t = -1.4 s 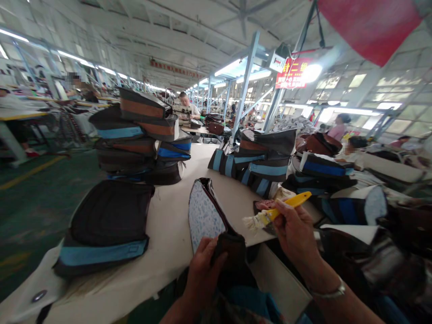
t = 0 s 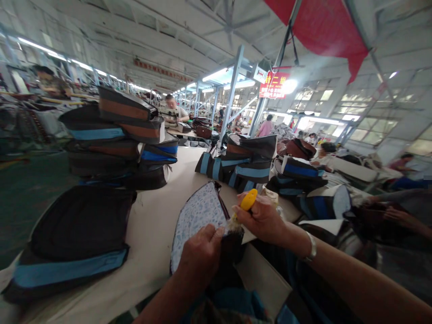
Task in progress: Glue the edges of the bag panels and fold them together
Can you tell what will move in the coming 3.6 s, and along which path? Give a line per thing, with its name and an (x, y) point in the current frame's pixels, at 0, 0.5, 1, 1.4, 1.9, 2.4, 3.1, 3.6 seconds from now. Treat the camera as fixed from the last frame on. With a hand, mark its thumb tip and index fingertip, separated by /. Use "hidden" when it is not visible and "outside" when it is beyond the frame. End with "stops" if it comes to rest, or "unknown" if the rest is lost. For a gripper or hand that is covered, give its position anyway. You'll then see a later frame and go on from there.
yellow-handled glue brush: (243, 207) (248, 204) (244, 228) (255, 214) (266, 199) (239, 190) (215, 202) (220, 192)
brown-striped bag panel with patterned lining: (204, 227) (206, 228) (206, 228) (208, 230) (192, 249) (209, 260) (202, 246) (206, 246)
left hand: (218, 239)/(224, 232) (223, 240)/(227, 240) (223, 243)/(228, 242) (223, 235)/(218, 248) (191, 221)/(196, 222) (189, 229)/(198, 229) (173, 210)/(172, 214) (187, 212)/(189, 220)
right hand: (237, 207)/(242, 213) (236, 204)/(246, 214) (236, 228)/(243, 233) (243, 217)/(244, 219) (266, 188)/(266, 195) (234, 184)/(231, 191) (223, 197)/(220, 208) (217, 190)/(215, 190)

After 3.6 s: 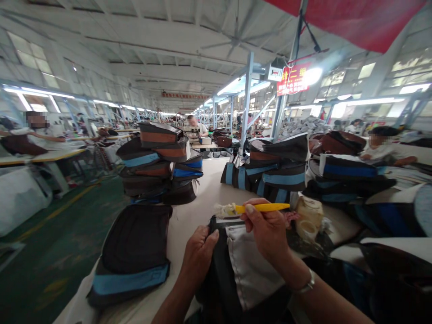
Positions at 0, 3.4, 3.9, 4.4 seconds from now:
yellow-handled glue brush: (250, 209) hidden (372, 227) (314, 217)
brown-striped bag panel with patterned lining: (243, 268) (275, 135) stops
black bag panel with blue stripe: (134, 252) (132, 241) (215, 218) (250, 225)
left hand: (219, 230)/(221, 238) (147, 239)/(151, 241) (197, 208)/(194, 214) (241, 242)/(239, 235)

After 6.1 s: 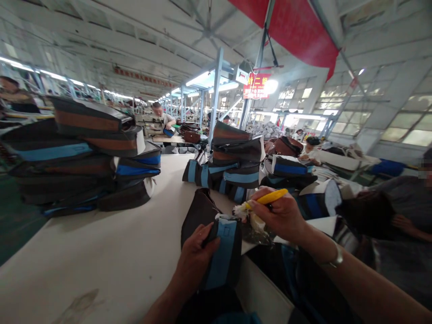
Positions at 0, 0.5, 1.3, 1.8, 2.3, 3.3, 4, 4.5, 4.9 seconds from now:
yellow-handled glue brush: (260, 202) (255, 208) (247, 201) (254, 188) (217, 223) (200, 212) (255, 211) (247, 223) (247, 217)
black bag panel with blue stripe: (213, 238) (212, 238) (212, 235) (211, 238) (192, 245) (189, 257) (172, 231) (170, 231) (164, 241)
left hand: (219, 238)/(220, 223) (217, 235)/(221, 226) (223, 246)/(233, 233) (219, 241)/(225, 229) (183, 234)/(181, 228) (188, 231)/(189, 240) (140, 212)/(138, 210) (211, 239)/(200, 230) (173, 260)/(171, 242)
right hand: (246, 205)/(249, 210) (251, 208)/(252, 211) (238, 208)/(247, 214) (246, 193)/(253, 199) (221, 212)/(222, 221) (197, 212)/(196, 214) (249, 207)/(249, 208) (245, 217)/(247, 217) (243, 212)/(242, 213)

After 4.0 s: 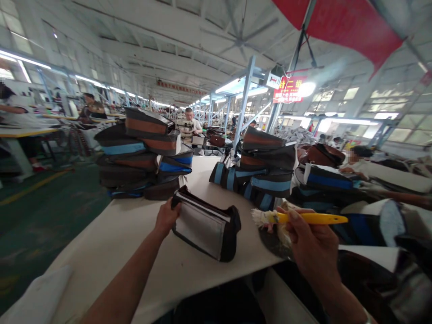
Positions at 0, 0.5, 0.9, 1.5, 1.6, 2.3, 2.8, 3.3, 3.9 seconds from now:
yellow-handled glue brush: (298, 219) (288, 229) (289, 223) (251, 221) (238, 226) (258, 227) (257, 223) (242, 227) (230, 229)
black bag panel with blue stripe: (205, 225) (205, 224) (202, 232) (208, 249) (208, 250) (212, 257) (215, 257) (214, 249) (215, 249)
left hand: (181, 202)/(179, 201) (242, 239)/(232, 228) (209, 251)/(207, 233) (220, 244)/(223, 245) (220, 246)/(221, 254) (218, 247)/(216, 259) (224, 250)/(224, 259) (228, 259)/(232, 258) (232, 266)/(236, 264)
right hand: (292, 213)/(290, 214) (287, 222)/(286, 223) (285, 217)/(281, 219) (244, 222)/(241, 225) (235, 226)/(233, 230) (251, 228)/(249, 232) (244, 225)/(244, 231) (238, 226)/(244, 234) (234, 231)/(244, 235)

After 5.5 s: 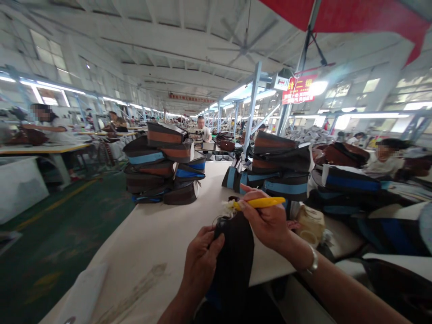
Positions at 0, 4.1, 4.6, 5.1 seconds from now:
yellow-handled glue brush: (253, 203) hidden (321, 223) (318, 225)
black bag panel with blue stripe: (231, 257) (296, 130) stops
brown-striped bag panel with white lining: (166, 134) (190, 153) (250, 231) (250, 234)
left hand: (224, 234)/(230, 232) (185, 113)/(171, 122) (249, 239)/(245, 244) (252, 246)/(254, 241)

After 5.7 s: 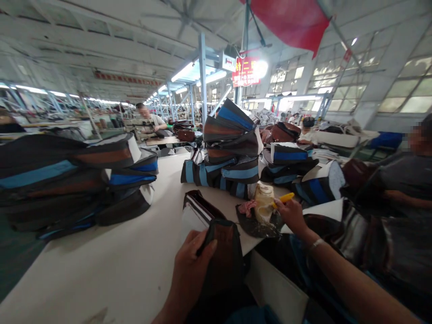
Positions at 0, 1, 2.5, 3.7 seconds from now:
yellow-handled glue brush: (280, 202) (244, 206) (231, 190) (183, 222)
brown-striped bag panel with white lining: (211, 238) (210, 242) (205, 243) (179, 278)
left hand: (213, 241)/(217, 232) (218, 240)/(222, 239) (217, 253)/(222, 242) (171, 248)/(172, 262)
right hand: (274, 198)/(276, 206) (233, 212)/(240, 217) (227, 198)/(235, 202) (178, 220)/(182, 228)

